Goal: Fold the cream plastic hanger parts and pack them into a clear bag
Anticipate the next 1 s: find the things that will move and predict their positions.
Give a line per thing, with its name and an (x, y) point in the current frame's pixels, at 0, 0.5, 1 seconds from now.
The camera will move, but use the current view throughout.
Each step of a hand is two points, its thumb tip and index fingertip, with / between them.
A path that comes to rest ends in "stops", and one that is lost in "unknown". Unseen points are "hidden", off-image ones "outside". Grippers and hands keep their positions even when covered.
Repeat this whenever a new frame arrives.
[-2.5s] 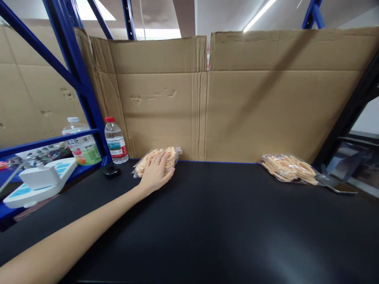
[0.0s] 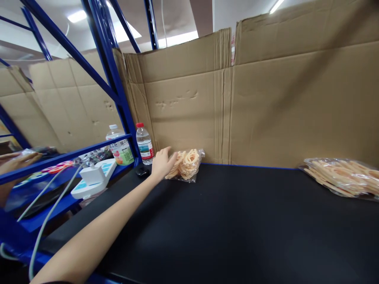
left hand: (176, 154)/(172, 148) (172, 158)/(169, 159) (174, 157)/(172, 158)

